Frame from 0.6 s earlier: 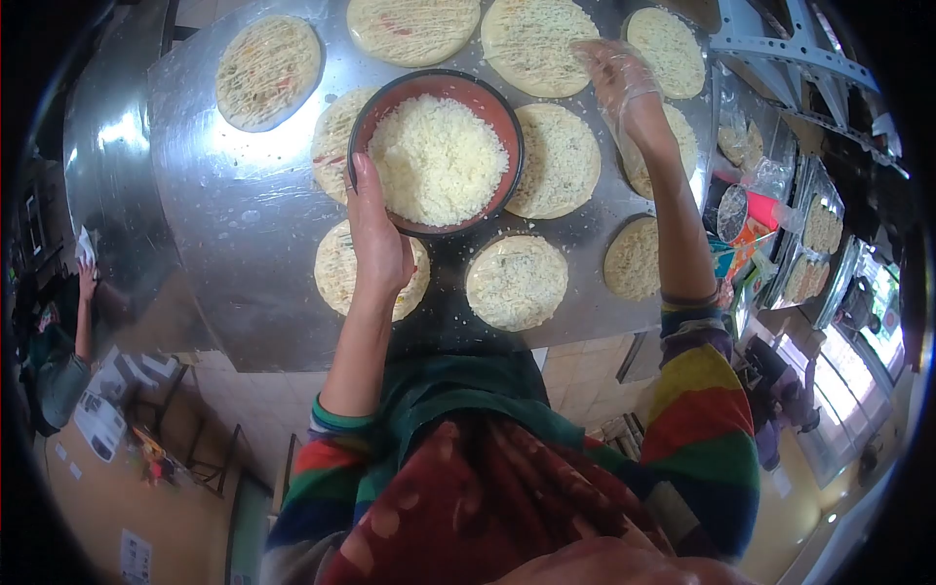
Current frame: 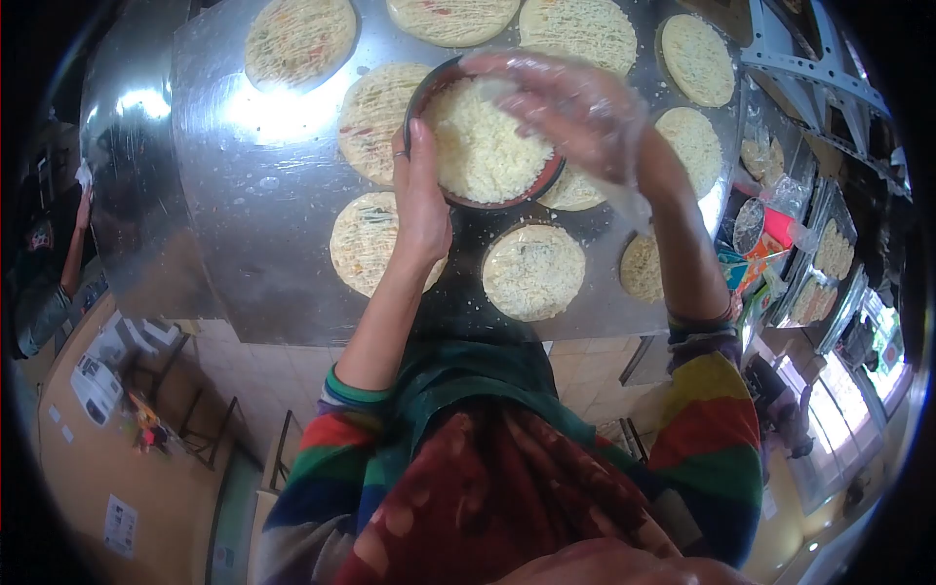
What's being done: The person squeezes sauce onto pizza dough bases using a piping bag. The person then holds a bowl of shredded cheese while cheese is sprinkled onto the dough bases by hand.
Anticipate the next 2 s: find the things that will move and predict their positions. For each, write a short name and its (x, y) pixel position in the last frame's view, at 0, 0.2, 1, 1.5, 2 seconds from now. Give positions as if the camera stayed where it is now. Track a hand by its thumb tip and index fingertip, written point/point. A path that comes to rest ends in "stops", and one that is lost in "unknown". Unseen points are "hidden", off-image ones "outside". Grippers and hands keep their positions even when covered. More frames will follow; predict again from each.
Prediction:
red and black bowl of shredded cheese: (486, 130) (498, 129) (492, 120) (460, 151) (455, 169)
left hand: (416, 123)/(432, 111) (428, 121)/(441, 106) (417, 112)/(443, 98) (381, 152)/(406, 130) (369, 172)/(402, 144)
right hand: (514, 95)/(493, 69) (511, 150)/(498, 114) (602, 40)/(593, 31) (569, 40)/(560, 35) outside

